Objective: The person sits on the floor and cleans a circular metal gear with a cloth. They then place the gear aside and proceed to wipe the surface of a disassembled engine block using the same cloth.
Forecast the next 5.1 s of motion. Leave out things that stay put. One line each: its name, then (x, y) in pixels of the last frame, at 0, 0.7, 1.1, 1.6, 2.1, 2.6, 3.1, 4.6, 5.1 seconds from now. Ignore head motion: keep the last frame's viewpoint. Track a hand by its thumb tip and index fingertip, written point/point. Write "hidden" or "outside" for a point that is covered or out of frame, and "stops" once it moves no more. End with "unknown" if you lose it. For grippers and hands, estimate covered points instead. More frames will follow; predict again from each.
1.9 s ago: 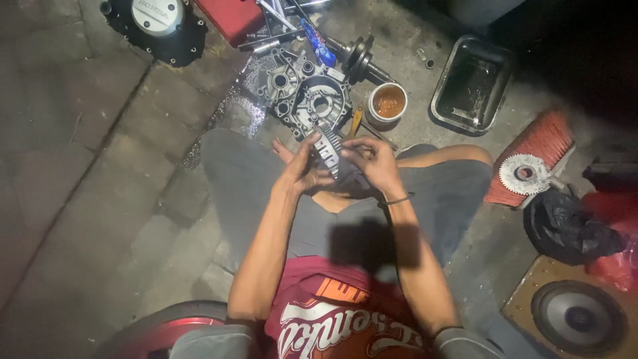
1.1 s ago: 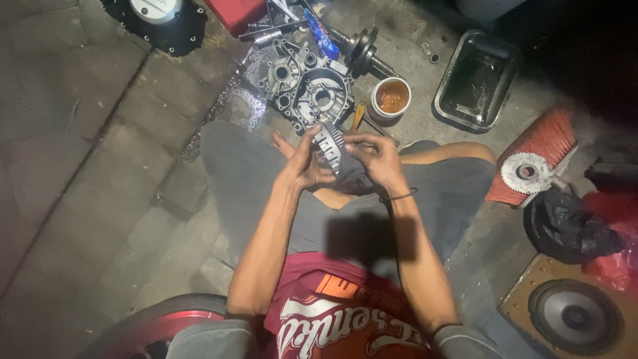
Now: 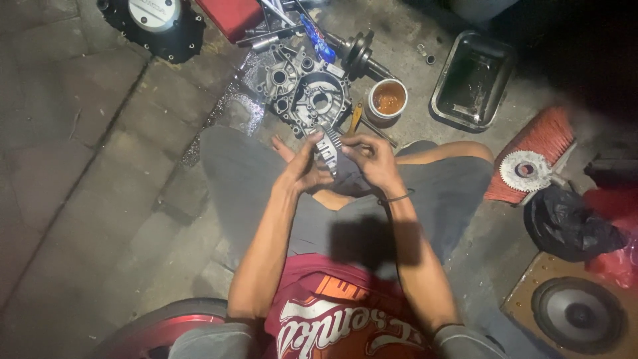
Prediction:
round metal clutch basket gear: (329, 149) (329, 150) (327, 143) (324, 149) (318, 142) (314, 145) (316, 147) (357, 139) (353, 138)
dark cloth: (349, 173) (349, 174) (350, 168) (378, 154) (339, 154) (332, 178) (338, 167) hidden hidden
left hand: (318, 131)/(319, 145) (316, 129)/(291, 136) (302, 121)/(308, 136) (301, 134)/(317, 131) (283, 128)/(317, 124) (283, 133)/(315, 126) (292, 133)/(311, 129) (378, 168)/(322, 104) (386, 161)/(311, 106)
right hand: (343, 152)/(341, 143) (340, 155)/(341, 141) (349, 149)/(352, 145) (418, 135)/(402, 134) (319, 167)/(331, 157) (327, 153)/(329, 148) (332, 179)/(324, 146) (373, 144)/(362, 144) (373, 138)/(358, 138)

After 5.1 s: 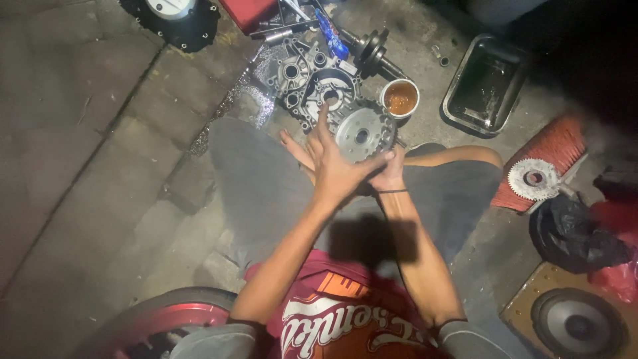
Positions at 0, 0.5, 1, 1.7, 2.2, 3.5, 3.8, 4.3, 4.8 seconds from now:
round metal clutch basket gear: (363, 135) (367, 134) (363, 137) (376, 132) (384, 140) (387, 132) (381, 127) stops
left hand: (397, 157)/(324, 100) (379, 172)/(345, 89) (379, 153)/(330, 86) (403, 154)/(340, 98) (396, 172)/(355, 97) (400, 162)/(356, 82) (405, 148)/(348, 87) (399, 159)/(360, 76) (404, 153)/(356, 76)

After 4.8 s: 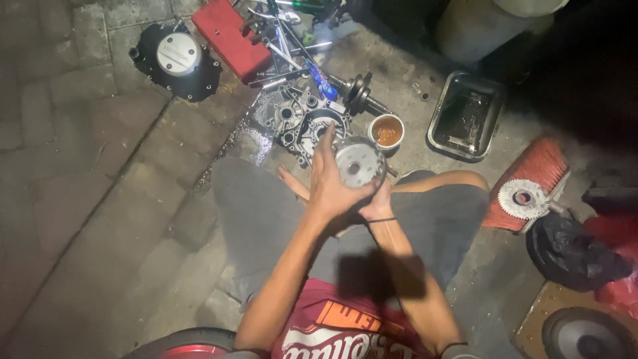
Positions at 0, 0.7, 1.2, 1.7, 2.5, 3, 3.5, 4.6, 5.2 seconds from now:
round metal clutch basket gear: (357, 165) (352, 170) (355, 171) (354, 168) (356, 172) (355, 173) (347, 168) (319, 171) (325, 178)
dark cloth: hidden hidden hidden hidden hidden hidden (343, 208) (352, 176) (332, 191)
left hand: (379, 183)/(331, 119) (367, 190)/(331, 129) (372, 172)/(327, 133) (375, 184)/(334, 131) (358, 199)/(333, 129) (343, 195)/(332, 133) (365, 174)/(330, 133) (282, 148)/(316, 146) (290, 149)/(326, 148)

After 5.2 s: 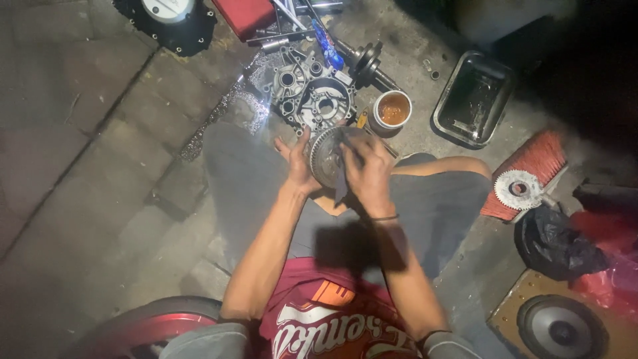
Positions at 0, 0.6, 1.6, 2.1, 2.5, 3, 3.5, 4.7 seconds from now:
dark cloth: (344, 172) (365, 172) (361, 191) (373, 172) (364, 166) (361, 170) stops
left hand: (300, 120)/(336, 122) (312, 117)/(274, 130) (288, 120)/(325, 120) (301, 127)/(333, 128) (293, 131)/(324, 129) (312, 137)/(298, 130) (338, 138)/(323, 134) (333, 134)/(292, 136)
right hand: (340, 145)/(346, 143) (323, 164)/(320, 159) (350, 170)/(348, 163) (366, 133)/(369, 129) (366, 127)/(369, 126) (367, 142)/(369, 134) (344, 160)/(354, 150) (336, 169)/(349, 160)

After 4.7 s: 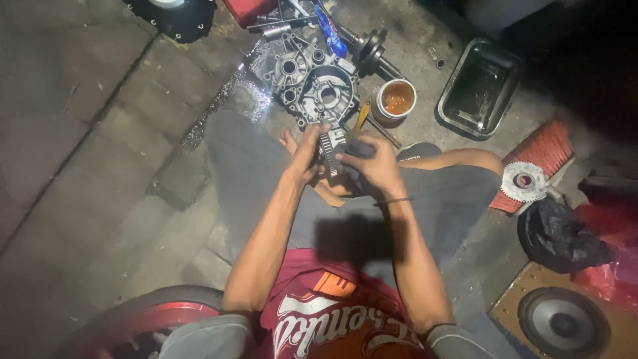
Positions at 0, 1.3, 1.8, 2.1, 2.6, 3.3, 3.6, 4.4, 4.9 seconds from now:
round metal clutch basket gear: (332, 151) (327, 144) (330, 142) (334, 148) (327, 135) (333, 138) (332, 138) (335, 143) (332, 144)
dark cloth: (358, 160) (352, 161) (354, 142) (345, 147) (350, 145) (359, 150) (359, 150) (354, 147) (357, 154)
left hand: (333, 121)/(291, 123) (315, 112)/(289, 123) (300, 119)/(293, 126) (313, 126)/(283, 131) (320, 130)/(282, 125) (339, 131)/(329, 98) (335, 130)/(324, 103) (339, 133)/(331, 110) (337, 133)/(309, 124)
right hand: (336, 158)/(350, 149) (339, 145)/(347, 142) (352, 129)/(358, 129) (341, 129)/(344, 130) (350, 157)/(353, 147) (354, 141)/(361, 134) (346, 149)/(358, 142) (348, 138)/(355, 132) (352, 140)/(357, 133)

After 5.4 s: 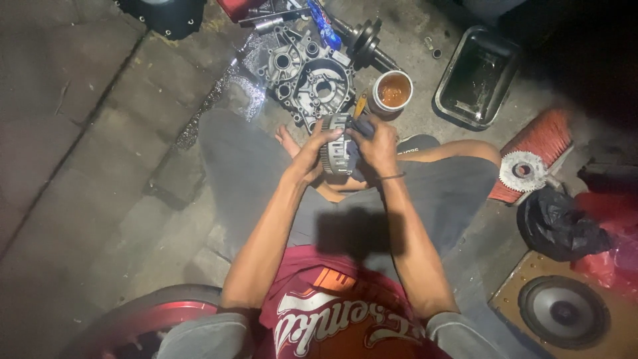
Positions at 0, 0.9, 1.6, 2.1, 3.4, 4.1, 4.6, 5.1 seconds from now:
dark cloth: (359, 142) (361, 142) (361, 138) (362, 135) (361, 133) (364, 132) (357, 132) (369, 131)
left hand: (332, 134)/(326, 119) (338, 134)/(285, 128) (326, 114)/(345, 125) (321, 115)/(347, 127) (324, 106)/(348, 125) (331, 107)/(350, 130) (331, 108)/(340, 126) (325, 125)/(346, 129)
right hand: (349, 134)/(358, 121) (354, 135)/(360, 120) (359, 136)/(361, 123) (356, 133)/(361, 120) (363, 136)/(365, 123) (361, 134)/(367, 113) (358, 137)/(357, 118) (359, 127)/(366, 118)

